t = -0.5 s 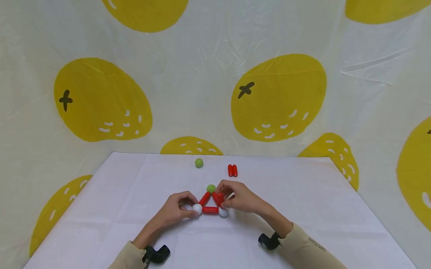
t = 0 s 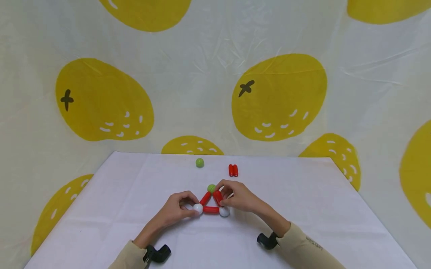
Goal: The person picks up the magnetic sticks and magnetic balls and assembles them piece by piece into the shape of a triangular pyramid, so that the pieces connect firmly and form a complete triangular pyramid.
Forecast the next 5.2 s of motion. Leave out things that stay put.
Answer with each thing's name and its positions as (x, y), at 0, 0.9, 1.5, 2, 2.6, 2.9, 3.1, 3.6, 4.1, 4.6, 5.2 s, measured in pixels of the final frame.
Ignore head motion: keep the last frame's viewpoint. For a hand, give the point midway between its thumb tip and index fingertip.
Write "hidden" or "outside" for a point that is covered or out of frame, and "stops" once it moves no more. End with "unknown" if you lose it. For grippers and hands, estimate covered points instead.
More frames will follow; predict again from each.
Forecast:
right hand: (221, 198) (221, 197) (226, 191) (233, 178) (240, 165) (240, 167) (239, 168) (239, 169) (240, 168) (241, 167) (231, 171)

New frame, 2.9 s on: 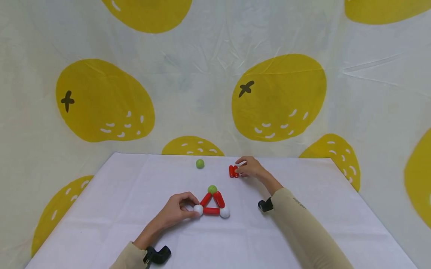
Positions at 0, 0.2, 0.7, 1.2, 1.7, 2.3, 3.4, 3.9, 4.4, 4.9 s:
red magnetic stick: (236, 172) (236, 172) (237, 172) (237, 172) (239, 171) (228, 174) (211, 186) stops
right hand: (240, 168) (240, 168) (240, 170) (241, 169) (242, 168) (231, 172) (214, 186) (214, 188) (215, 185) (230, 169)

